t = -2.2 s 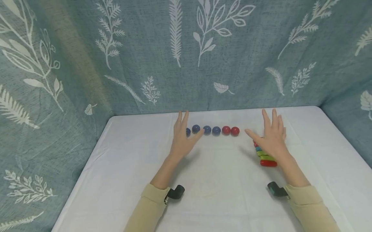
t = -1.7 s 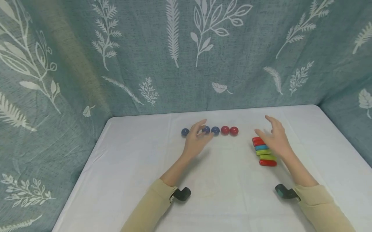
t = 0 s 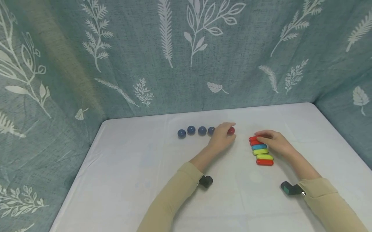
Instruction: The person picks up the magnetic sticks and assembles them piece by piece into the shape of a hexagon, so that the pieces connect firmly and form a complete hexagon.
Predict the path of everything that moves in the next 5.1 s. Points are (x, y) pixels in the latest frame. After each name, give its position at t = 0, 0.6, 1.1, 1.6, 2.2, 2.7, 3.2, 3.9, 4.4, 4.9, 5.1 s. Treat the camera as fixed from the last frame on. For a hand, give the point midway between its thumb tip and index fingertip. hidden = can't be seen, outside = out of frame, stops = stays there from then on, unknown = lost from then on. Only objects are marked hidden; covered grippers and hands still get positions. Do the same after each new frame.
red magnetic ball: (231, 131) (231, 133) (234, 138) (230, 144) (222, 152) (211, 163) (196, 171) (189, 175) stops
red magnetic stick: (254, 139) (254, 139) (254, 139) (254, 139) (254, 139) (254, 139) (254, 139) (247, 136) (234, 143) (219, 157) (215, 161)
left hand: (226, 129) (225, 132) (227, 138) (224, 143) (216, 151) (206, 161) (192, 169) (185, 174) stops

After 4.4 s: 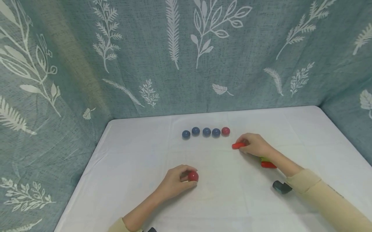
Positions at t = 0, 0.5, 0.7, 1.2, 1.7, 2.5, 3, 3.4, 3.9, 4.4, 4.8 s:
red magnetic stick: (239, 145) (224, 158) (219, 162) (209, 170) (205, 173) stops
red magnetic ball: (226, 131) (226, 131) (226, 131) (226, 131) (226, 131) (226, 131) (226, 131) (226, 131) (226, 130) (224, 142) (221, 154)
right hand: (230, 145) (214, 158) (209, 162) (200, 170) (196, 173) (203, 167) (221, 132) (219, 130) (217, 131) (215, 142) (212, 155)

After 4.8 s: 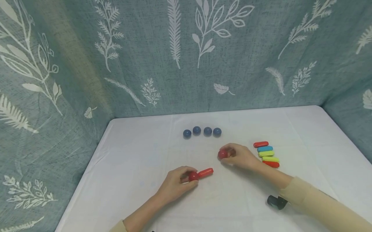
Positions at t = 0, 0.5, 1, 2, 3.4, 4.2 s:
red magnetic ball: (223, 154) (218, 164) (217, 166) stops
red magnetic stick: (261, 144) (261, 144) (261, 144) (261, 144) (247, 145) (228, 164)
left hand: (190, 175) (190, 175) (190, 176) (209, 168) stops
right hand: (213, 154) (209, 164) (207, 167) (216, 161) (234, 145) (215, 165)

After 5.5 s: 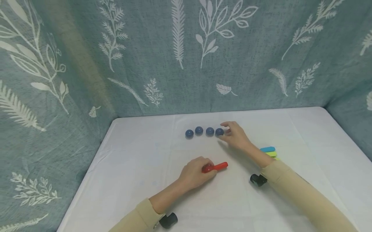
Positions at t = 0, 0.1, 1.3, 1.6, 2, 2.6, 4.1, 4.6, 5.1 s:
red magnetic stick: (220, 166) (220, 166) (216, 165) (215, 165) (213, 165) (213, 166) (211, 166) (210, 167) (208, 168)
dark blue magnetic ball: (219, 132) (219, 132) (227, 159) (226, 160) (224, 162) (222, 163) (220, 164) (220, 165) (216, 165)
light blue magnetic stick: (267, 150) (267, 150) (267, 150) (267, 150) (267, 150) (267, 150) (247, 151) (233, 161) (228, 163)
right hand: (212, 131) (211, 131) (218, 159) (217, 161) (216, 162) (226, 155) (235, 150) (222, 160) (217, 162)

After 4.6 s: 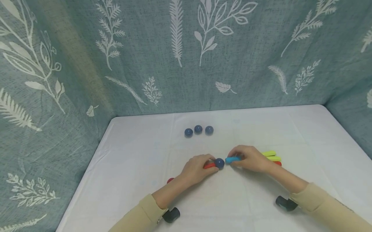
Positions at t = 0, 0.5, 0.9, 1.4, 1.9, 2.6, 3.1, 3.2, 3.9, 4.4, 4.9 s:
red magnetic ball: (170, 181) (167, 183) (160, 186) (159, 187) (159, 187) (159, 187) (159, 187) (159, 187) (158, 187) (158, 187) (154, 188)
red magnetic stick: (210, 166) (207, 167) hidden hidden hidden hidden hidden hidden hidden (191, 171) (188, 171)
dark blue magnetic ball: (219, 164) (216, 164) (210, 164) (208, 165) (208, 165) (208, 165) (208, 164) (208, 164) hidden hidden hidden
light blue magnetic stick: (233, 160) (228, 162) (219, 163) (221, 164) (220, 164) (220, 164) (220, 163) (219, 163) (222, 162) (223, 161) (219, 162)
dark blue magnetic ball: (209, 130) (209, 130) (209, 130) (209, 130) (209, 130) (225, 148) (233, 159) (232, 159) (231, 160) (231, 160) (227, 161)
left hand: (209, 163) (208, 162) (209, 163) (208, 163) (207, 164) (208, 163) (208, 163) (207, 163) (219, 161) (222, 159) (219, 160)
right hand: (221, 159) (217, 161) (212, 157) (207, 132) (200, 130) (216, 147) (223, 158) (222, 159) (222, 158) (251, 149) (248, 152)

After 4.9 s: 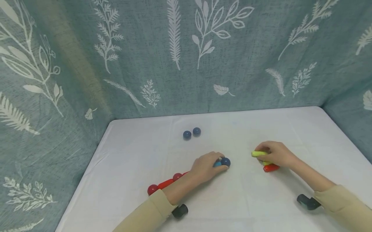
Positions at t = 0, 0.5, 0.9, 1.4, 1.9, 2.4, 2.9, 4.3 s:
red magnetic ball: (153, 190) (151, 190) (148, 191) (135, 195) (131, 197) (131, 197) (131, 197) (137, 191)
red magnetic stick: (166, 184) (163, 184) (161, 185) (148, 189) (144, 191) (144, 191) (144, 191) hidden
red magnetic ball: (177, 177) (176, 178) (173, 179) (161, 183) (158, 184) (157, 184) (157, 184) hidden
red magnetic stick: (186, 173) (184, 174) (182, 174) (173, 178) (170, 179) (170, 179) (169, 179) hidden
light blue magnetic stick: (217, 164) (215, 165) (213, 166) hidden hidden hidden hidden (199, 165)
dark blue magnetic ball: (226, 162) (224, 163) (221, 164) (210, 165) (206, 165) (206, 166) (206, 165) (210, 161)
yellow-green magnetic stick: (259, 154) (238, 160) (232, 162) (220, 163) (217, 164) (217, 164) (217, 164) (222, 157)
dark blue magnetic ball: (196, 131) (196, 131) (196, 131) (196, 131) (196, 131) (198, 132) (222, 149) (233, 154)
left hand: (217, 161) (215, 162) (213, 164) (209, 165) (206, 164) (205, 165) (205, 164) (184, 165)
right hand: (246, 153) (227, 159) (222, 161) (213, 162) (195, 132) (189, 134) (211, 148) (215, 156)

